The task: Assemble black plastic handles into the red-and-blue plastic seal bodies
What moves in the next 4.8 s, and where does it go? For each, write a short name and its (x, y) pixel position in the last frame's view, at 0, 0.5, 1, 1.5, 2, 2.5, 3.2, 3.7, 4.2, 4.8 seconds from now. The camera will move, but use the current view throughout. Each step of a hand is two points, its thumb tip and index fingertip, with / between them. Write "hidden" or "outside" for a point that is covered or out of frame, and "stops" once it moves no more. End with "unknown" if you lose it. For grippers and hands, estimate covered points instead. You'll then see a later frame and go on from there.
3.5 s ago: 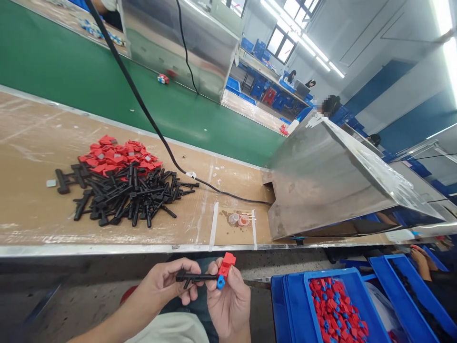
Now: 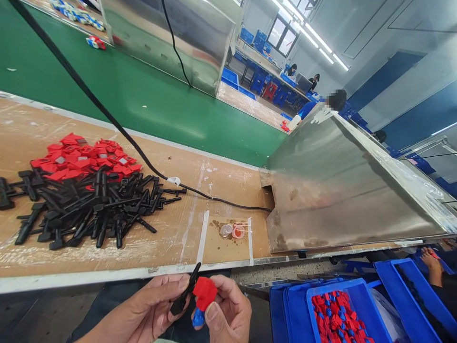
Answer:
black plastic handle: (186, 291) (185, 299) (181, 302) (176, 310) (171, 323) (177, 320) (177, 314) (179, 306) (179, 306) (154, 292)
red-and-blue plastic seal body: (203, 299) (198, 302) (193, 304) (189, 305) (192, 313) (200, 325) (207, 323) (207, 312) (207, 309) (213, 308)
left hand: (187, 281)/(187, 279) (194, 289)/(189, 281) (197, 293)/(184, 284) (192, 291)/(185, 290) (183, 297)/(181, 293) (180, 309)/(180, 317) (183, 299)/(181, 322) (186, 294)/(192, 314) (186, 293)/(191, 297) (158, 290)/(156, 294)
right hand: (209, 310)/(201, 285) (198, 315)/(204, 285) (192, 319)/(201, 289) (191, 323)/(201, 293) (192, 328)/(202, 295) (205, 339)/(209, 303) (214, 334)/(210, 304) (215, 324)/(210, 300) (213, 319)/(209, 297) (222, 319)/(215, 294)

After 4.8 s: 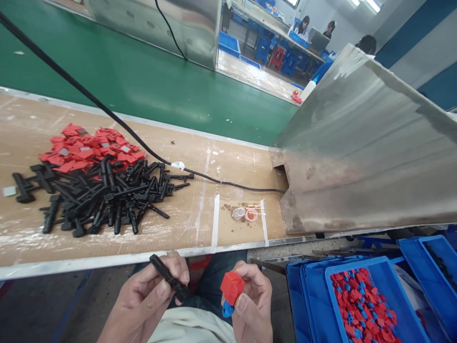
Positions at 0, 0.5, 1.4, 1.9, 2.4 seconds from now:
black plastic handle: (170, 278) (161, 281) (150, 274) (143, 274) (136, 275)
red-and-blue plastic seal body: (231, 292) (229, 292) (224, 286) (217, 287) (215, 285)
left hand: (172, 277)/(174, 279) (164, 279)/(165, 281) (159, 273)/(154, 268) unknown
right hand: (241, 303)/(233, 278) (238, 304)/(230, 276) (234, 297)/(227, 272) (227, 297)/(220, 273) (224, 295)/(218, 272)

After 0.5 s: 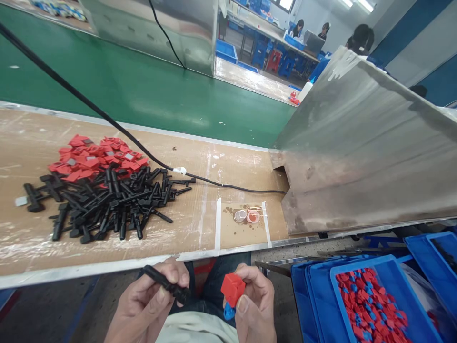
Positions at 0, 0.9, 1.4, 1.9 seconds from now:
black plastic handle: (166, 284) (154, 277) (148, 278) (141, 278)
red-and-blue plastic seal body: (232, 293) (228, 288) (220, 289) (218, 287)
left hand: (169, 282)/(169, 284) (164, 276)/(158, 272) unknown
right hand: (242, 306)/(233, 278) (237, 299)/(230, 274) (230, 298)/(223, 275) (227, 296)/(221, 275)

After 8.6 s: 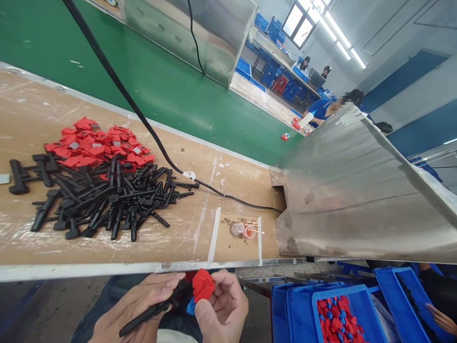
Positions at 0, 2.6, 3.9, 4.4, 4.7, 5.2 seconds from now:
black plastic handle: (156, 309) (160, 321) hidden (165, 323) (151, 318) (166, 277)
red-and-blue plastic seal body: (201, 290) (191, 301) hidden hidden hidden (198, 295)
left hand: (162, 292)/(174, 295) (158, 303)/(165, 305) unknown
right hand: (196, 301)/(205, 282) (182, 321)/(202, 287) unknown

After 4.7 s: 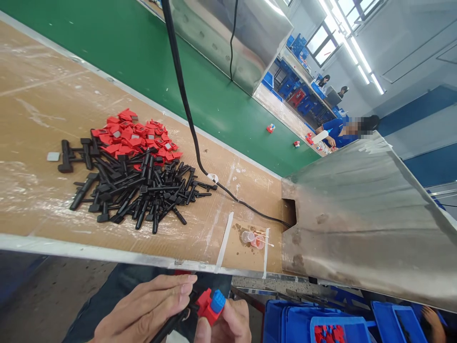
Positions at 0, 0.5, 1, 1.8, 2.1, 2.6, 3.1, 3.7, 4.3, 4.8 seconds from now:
black plastic handle: (174, 320) (184, 278) (186, 277) (185, 280) (178, 280) (175, 283) (171, 286) (165, 311) (175, 330) (160, 285)
red-and-blue plastic seal body: hidden (209, 301) (205, 304) (208, 303) (209, 308) (210, 318) (208, 326) (212, 307) (203, 313) (203, 311)
left hand: (190, 306)/(190, 291) (186, 281)/(191, 277) (186, 280)/(193, 278) (192, 280)/(192, 285) (187, 281)/(187, 283) (184, 285)/(180, 281) (177, 289)/(172, 290) (175, 305)/(175, 302) (173, 289)/(175, 274) (169, 285)/(158, 276)

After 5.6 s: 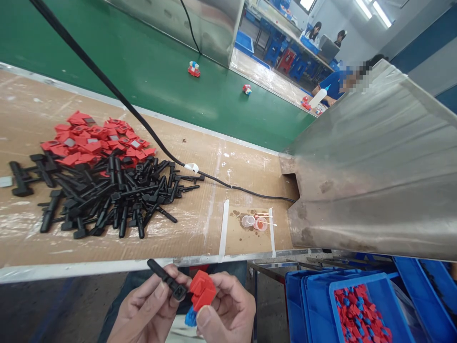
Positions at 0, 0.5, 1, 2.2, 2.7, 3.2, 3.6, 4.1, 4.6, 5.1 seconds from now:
black plastic handle: (168, 279) (169, 279) (169, 280) (159, 311) (167, 318) (175, 325) (178, 316) (171, 318) (162, 320) (158, 287)
red-and-blue plastic seal body: (201, 295) (202, 290) (202, 288) (207, 287) (208, 287) (206, 289) (203, 292) (203, 292) (207, 292) (207, 296)
left hand: (169, 279)/(164, 273) (171, 280)/(165, 272) (165, 285)/(160, 275) (173, 299)/(176, 298) unknown
right hand: (194, 311)/(196, 286) (198, 306)/(197, 283) (202, 299)/(196, 282) (212, 290)/(201, 283) (212, 291)/(200, 285) (211, 299)/(202, 283) (201, 307)/(203, 293) (200, 307)/(204, 295) (207, 305)/(208, 294) (209, 311)/(207, 296)

